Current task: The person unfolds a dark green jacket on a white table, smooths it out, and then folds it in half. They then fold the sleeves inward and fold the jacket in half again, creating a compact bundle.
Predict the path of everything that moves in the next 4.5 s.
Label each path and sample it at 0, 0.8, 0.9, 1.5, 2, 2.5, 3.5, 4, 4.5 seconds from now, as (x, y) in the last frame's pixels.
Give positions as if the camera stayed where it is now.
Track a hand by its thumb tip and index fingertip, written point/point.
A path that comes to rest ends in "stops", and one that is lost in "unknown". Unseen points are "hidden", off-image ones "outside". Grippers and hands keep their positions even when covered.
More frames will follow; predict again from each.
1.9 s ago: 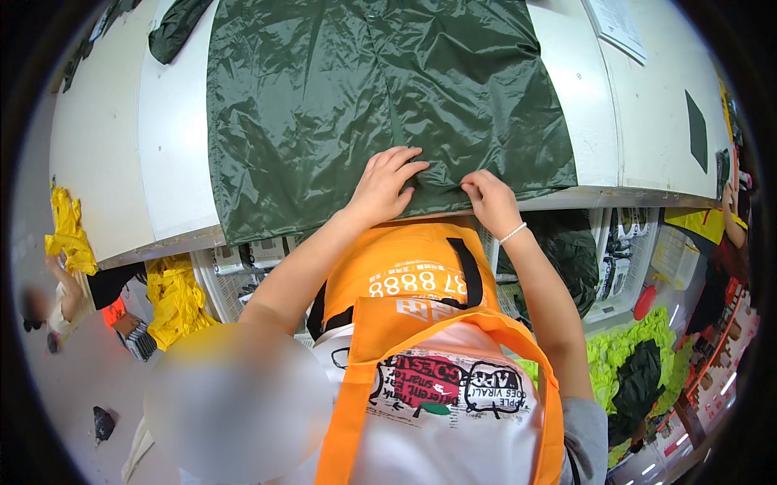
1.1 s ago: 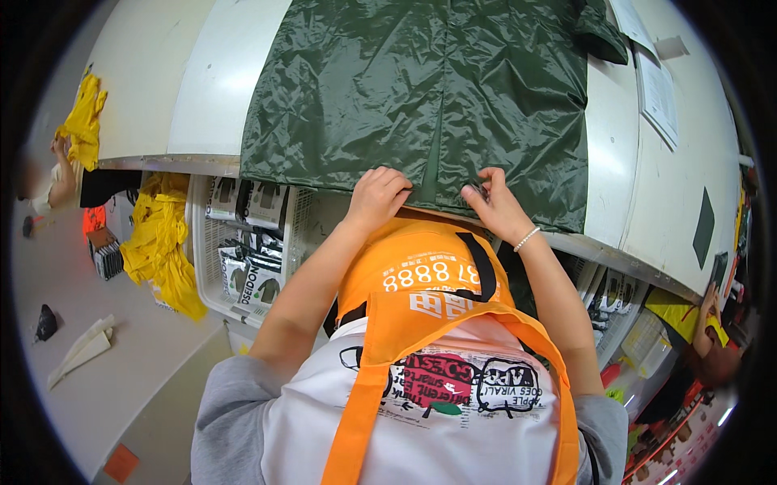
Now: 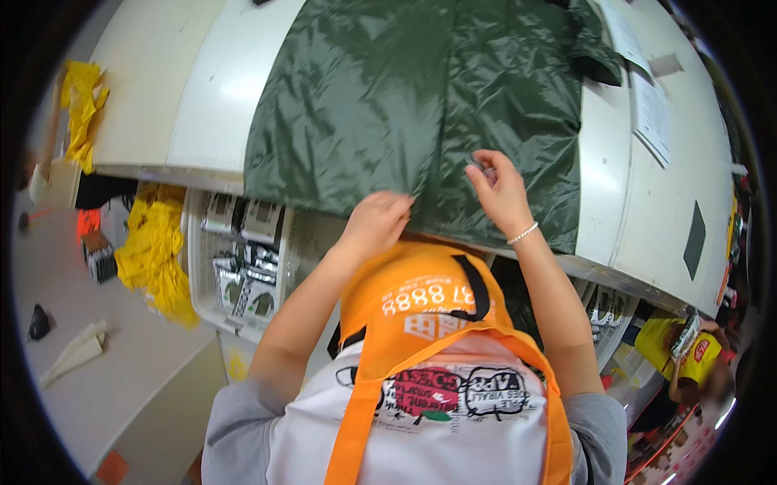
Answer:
dark green jacket: (431, 97) (479, 112) (482, 110) (480, 115) (514, 165) (487, 376) (340, 113) (328, 107) (312, 97)
pink thread snips: (483, 171) (540, 297) (574, 267) (649, 179) stops
left hand: (402, 214)/(403, 211) (496, 126)/(498, 87) (477, 176)/(480, 130) (504, 126)/(488, 114) (570, 252)/(581, 220) outside/(399, 484) (204, 188)/(198, 193) (217, 103)/(196, 96) (214, 97)/(195, 93)
right hand: (470, 174)/(482, 159) (535, 315)/(535, 304) (622, 258)/(625, 252) (573, 147)/(571, 141) (546, 158)/(539, 146) (541, 374)/(550, 346) (280, 13)/outside (486, 113)/(502, 86) (432, 59)/(445, 33)

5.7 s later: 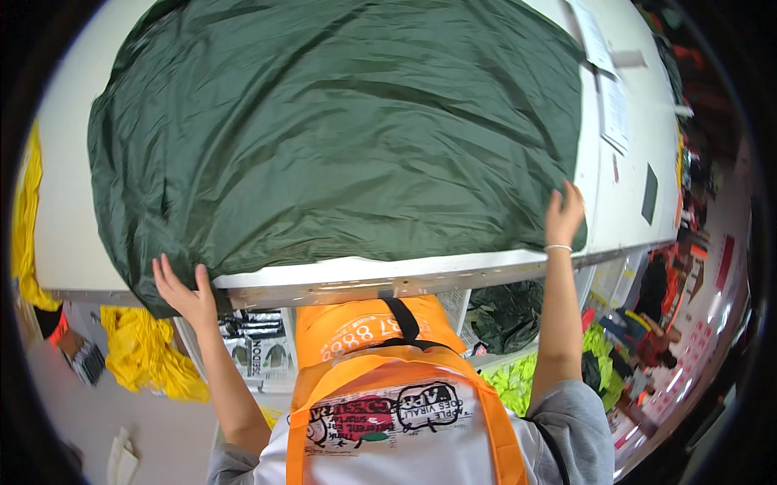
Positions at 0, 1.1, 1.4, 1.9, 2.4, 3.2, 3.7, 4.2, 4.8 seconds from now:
dark green jacket: (346, 133) (501, 161) (460, 146) (460, 155) (492, 154) (574, 157) (584, 139) (526, 130) (495, 146)
left hand: (193, 265)/(160, 257) (201, 313)/(197, 279) (233, 314)/(225, 280) (247, 267)/(223, 238) (446, 184)/(451, 144) (621, 138)/(618, 138) (621, 149)/(615, 136) (482, 105)/(467, 71) (484, 95)/(461, 68)
right hand: (552, 195)/(563, 185) (650, 225)/(643, 225) (595, 232)/(601, 230) (521, 249)/(536, 225) (579, 180)/(585, 178) (580, 149)/(584, 153) (599, 104)/(599, 108) (600, 98)/(591, 102) (550, 160)/(555, 131)

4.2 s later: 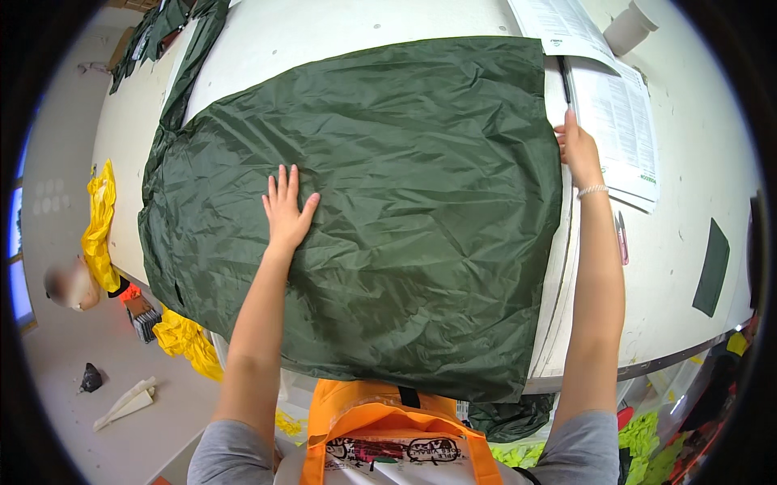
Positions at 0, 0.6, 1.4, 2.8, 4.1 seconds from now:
dark green jacket: (364, 212) (308, 241) (240, 257) (265, 262) (212, 218)
left hand: (316, 195)/(292, 167) (288, 193)/(277, 170) (174, 291)/(176, 291) (199, 313)/(203, 310) (158, 256)/(150, 248)
right hand: (556, 118)/(559, 129) (405, 246)/(400, 207) (407, 384)/(393, 353) (444, 399)/(440, 374) (262, 277)/(268, 268)

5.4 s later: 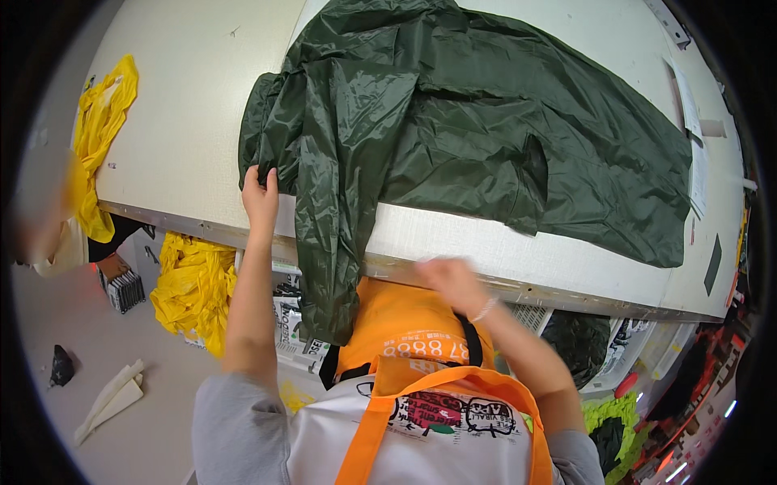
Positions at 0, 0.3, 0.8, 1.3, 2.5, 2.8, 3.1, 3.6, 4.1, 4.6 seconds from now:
dark green jacket: (461, 139) (467, 139) (496, 129) (554, 140) (521, 125) (562, 123) (548, 185) (530, 194) (571, 194) (586, 208)
left hand: (272, 170)/(265, 169) (272, 167)/(263, 166) (267, 167)/(263, 152) (477, 139)/(475, 102) (366, 20)/(323, 10) (299, 31)/(283, 35) (292, 177)/(274, 150) (310, 183)/(307, 136) (522, 215)/(524, 153) (511, 234)/(515, 180)
right hand: (422, 261)/(427, 263) (350, 272)/(357, 268) (630, 185)/(641, 179) (659, 213)/(652, 222) (635, 119)/(634, 100) (681, 184)/(681, 165) (650, 264)/(653, 241) (649, 246)/(658, 223) (632, 201)/(645, 183) (667, 228)/(677, 225)

